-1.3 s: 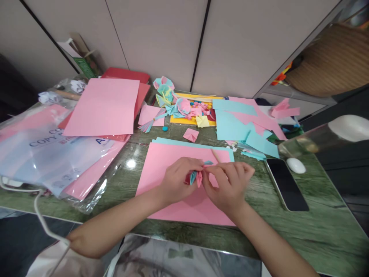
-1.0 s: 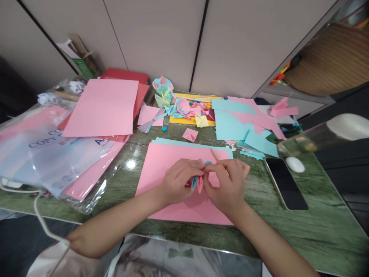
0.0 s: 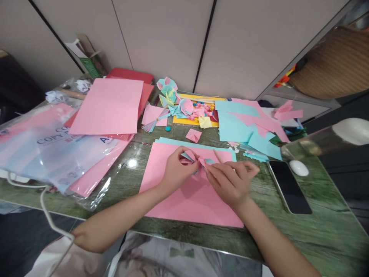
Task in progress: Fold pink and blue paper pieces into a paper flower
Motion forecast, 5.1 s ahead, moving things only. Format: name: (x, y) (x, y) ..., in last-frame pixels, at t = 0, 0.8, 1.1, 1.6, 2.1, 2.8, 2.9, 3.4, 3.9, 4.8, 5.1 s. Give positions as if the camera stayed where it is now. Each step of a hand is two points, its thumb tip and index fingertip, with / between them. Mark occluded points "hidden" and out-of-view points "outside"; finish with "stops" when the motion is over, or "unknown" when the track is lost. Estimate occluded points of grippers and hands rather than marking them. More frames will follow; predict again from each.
left hand: (201, 161)/(195, 160) (202, 166)/(198, 160) (202, 169)/(197, 161) (201, 170)/(197, 159) (200, 169)/(197, 160) (201, 168)/(197, 160) (201, 167)/(197, 160) (203, 165)/(195, 159) (199, 162)/(196, 158) (199, 165)/(198, 161) (199, 168)/(201, 163)
right hand: (209, 168)/(207, 168) (219, 163)/(213, 164) (208, 169)/(205, 170) (208, 171)/(204, 172) (210, 170)/(207, 171) (210, 171)/(206, 170) (214, 167)/(210, 166) (203, 169)/(203, 165) (204, 173)/(206, 165) (206, 173)/(207, 171) (207, 168)/(207, 165)

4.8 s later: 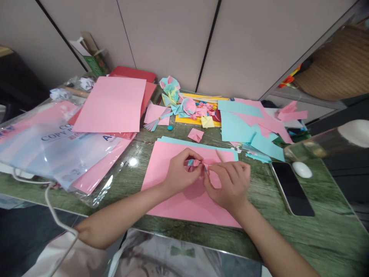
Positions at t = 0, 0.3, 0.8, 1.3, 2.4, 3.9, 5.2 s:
pink and blue paper flower: (199, 166) (200, 166) (203, 176) (205, 179) (211, 156) (208, 159) (206, 155)
left hand: (201, 165)/(201, 160) (202, 167)/(203, 163) (204, 176)/(209, 173) (208, 180)/(211, 179) (197, 163)/(197, 156) (201, 166)/(201, 165) (200, 164)/(199, 162)
right hand: (209, 172)/(209, 171) (209, 168)/(210, 165) (211, 171)/(211, 172) (213, 174)/(212, 176) (215, 161)/(220, 160) (210, 165)/(216, 160) (209, 164)/(213, 154)

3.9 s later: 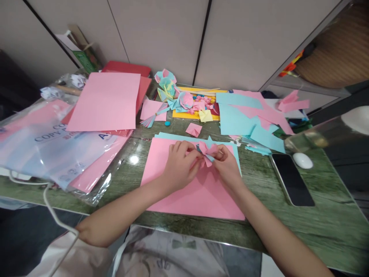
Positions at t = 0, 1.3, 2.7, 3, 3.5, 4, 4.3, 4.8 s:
left hand: (199, 160)/(200, 160) (198, 159)/(197, 157) (201, 158)/(199, 157) (201, 157)/(199, 156) (199, 155)/(198, 152) (200, 156)/(199, 152) (200, 156)/(198, 154) (202, 155)/(197, 139)
right hand: (208, 160)/(215, 154) (207, 159)/(211, 148) (209, 157)/(216, 149) (209, 157)/(217, 149) (208, 157)/(216, 149) (209, 158)/(217, 148) (209, 157)/(218, 149) (211, 154)/(216, 145)

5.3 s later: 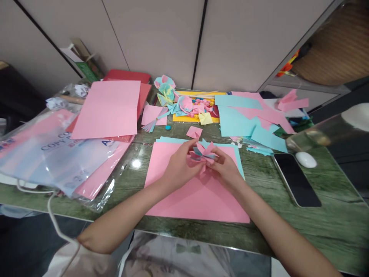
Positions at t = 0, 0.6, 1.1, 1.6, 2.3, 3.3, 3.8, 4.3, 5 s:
pink and blue paper flower: (204, 155) (204, 162) (205, 170) (203, 161) (200, 174) (200, 170) (199, 170) (198, 169) (200, 172)
left hand: (202, 163)/(199, 140) (197, 154)/(197, 140) (202, 175)/(208, 157) (202, 162)/(200, 151) (201, 156)/(204, 160) (205, 164)/(200, 160) (201, 162)/(197, 159) (201, 163)/(196, 159) (202, 166)/(199, 162)
right hand: (205, 162)/(205, 152) (206, 168)/(204, 157) (205, 174)/(201, 166) (215, 154)/(216, 157) (211, 162)/(211, 163) (205, 162)/(204, 158) (205, 161)/(204, 158) (206, 162)/(205, 160) (204, 161)/(208, 166)

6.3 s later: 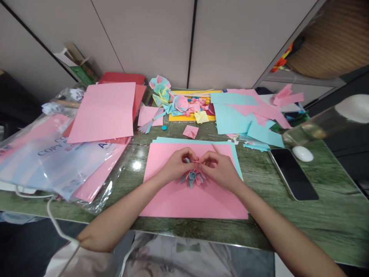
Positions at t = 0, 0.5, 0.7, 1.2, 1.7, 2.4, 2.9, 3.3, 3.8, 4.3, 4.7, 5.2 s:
pink and blue paper flower: (195, 173) (198, 159) (199, 158) (198, 159) (200, 156) (197, 153) (198, 149) (197, 151) (195, 152) (191, 150) stops
left hand: (199, 165)/(195, 162) (198, 165)/(197, 149) (200, 165)/(198, 152) (201, 163)/(196, 149) (203, 165)/(192, 144) (200, 159)/(185, 143) (202, 153)/(189, 140) (199, 153)/(188, 144) (200, 156)/(189, 147) (196, 153)/(185, 144) (194, 152)/(184, 144) (195, 151)/(187, 147)
right hand: (199, 164)/(200, 166) (206, 157)/(206, 157) (206, 155)/(208, 153) (206, 157)/(208, 160) (211, 155)/(212, 158) (208, 154)/(211, 158) (209, 153)/(216, 155) (208, 156)/(213, 154) (207, 157)/(208, 154) (203, 152)/(203, 154) (201, 151)/(202, 155) (201, 152)/(203, 152)

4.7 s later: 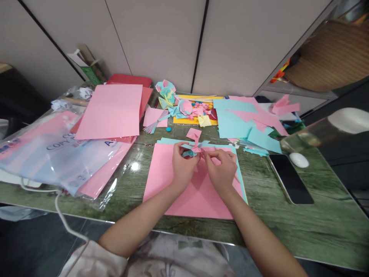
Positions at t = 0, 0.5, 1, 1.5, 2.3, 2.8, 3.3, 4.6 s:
left hand: (199, 153)/(190, 145) (200, 152)/(192, 148) (200, 152)/(190, 148) (204, 157)/(196, 148) (201, 154)/(194, 151) (200, 155)/(191, 150) stops

